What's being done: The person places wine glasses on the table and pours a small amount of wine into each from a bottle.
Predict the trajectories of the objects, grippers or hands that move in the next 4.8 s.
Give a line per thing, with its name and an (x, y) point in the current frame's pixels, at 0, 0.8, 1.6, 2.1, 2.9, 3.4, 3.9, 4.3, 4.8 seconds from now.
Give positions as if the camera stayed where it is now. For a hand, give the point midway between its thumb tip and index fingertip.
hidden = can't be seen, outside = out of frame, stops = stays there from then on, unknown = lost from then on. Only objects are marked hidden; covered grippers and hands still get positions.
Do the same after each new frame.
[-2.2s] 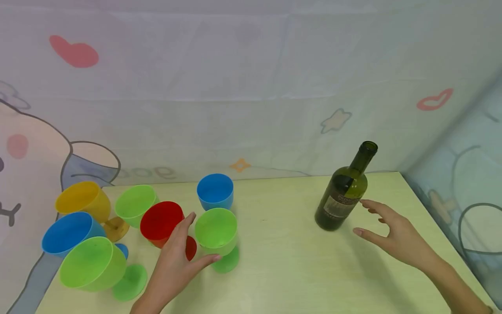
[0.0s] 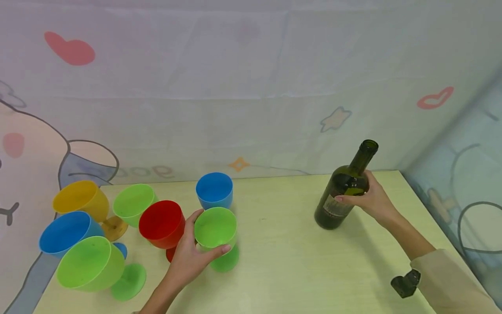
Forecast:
green plastic goblet: (217, 235) (222, 237) (225, 238) (228, 237) (231, 236) (236, 237) (240, 238) (243, 238) (246, 235)
dark green wine bottle: (345, 188) (344, 193) (341, 199) (339, 205) (333, 210) (331, 220) (330, 220) (332, 219) (332, 215)
left hand: (216, 222) (221, 224) (226, 226) unknown
right hand: (339, 181) (335, 189) (333, 195) (330, 200) (324, 207) (320, 215) (315, 217) (313, 216) (311, 214)

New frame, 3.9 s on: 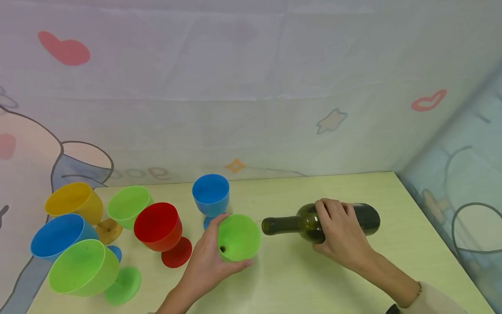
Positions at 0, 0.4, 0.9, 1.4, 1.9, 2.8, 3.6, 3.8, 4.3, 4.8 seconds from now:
dark green wine bottle: (327, 222) (328, 220) (328, 216) (329, 214) (331, 212) (333, 208) stops
right hand: (311, 219) (310, 217) (308, 215) (307, 215) (307, 212) (308, 209) stops

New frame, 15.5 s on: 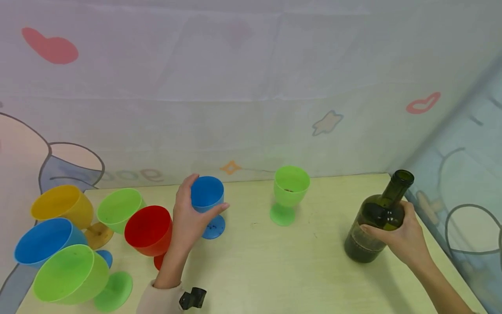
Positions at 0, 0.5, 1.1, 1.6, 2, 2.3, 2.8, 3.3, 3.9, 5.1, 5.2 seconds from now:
dark green wine bottle: (378, 220) (378, 219) (379, 220) (379, 220) (380, 221) (380, 221) (375, 220) (365, 221) (352, 224) (336, 229) (336, 229)
blue plastic goblet: (208, 203) (207, 204) (207, 203) (206, 203) (208, 204) (214, 205) (224, 208) (237, 214) (249, 224) (255, 230) (256, 230)
right hand: (370, 209) (370, 209) (370, 209) (371, 209) (372, 211) (373, 211) (366, 211) (354, 213) (341, 218) (329, 226) (329, 226)

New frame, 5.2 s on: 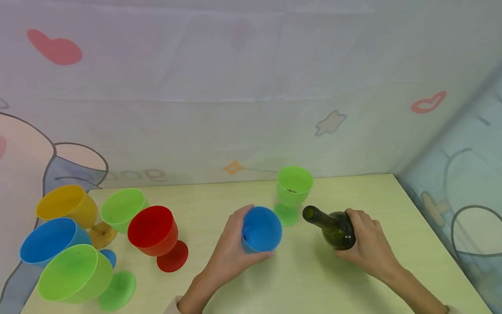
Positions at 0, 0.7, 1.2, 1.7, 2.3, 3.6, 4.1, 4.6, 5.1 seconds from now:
dark green wine bottle: (339, 230) (348, 231) (352, 229) (355, 228) (359, 224) (362, 221) (363, 219) stops
right hand: (333, 227) (330, 226) (330, 225) (332, 223) (333, 220) (333, 218) (333, 216) stops

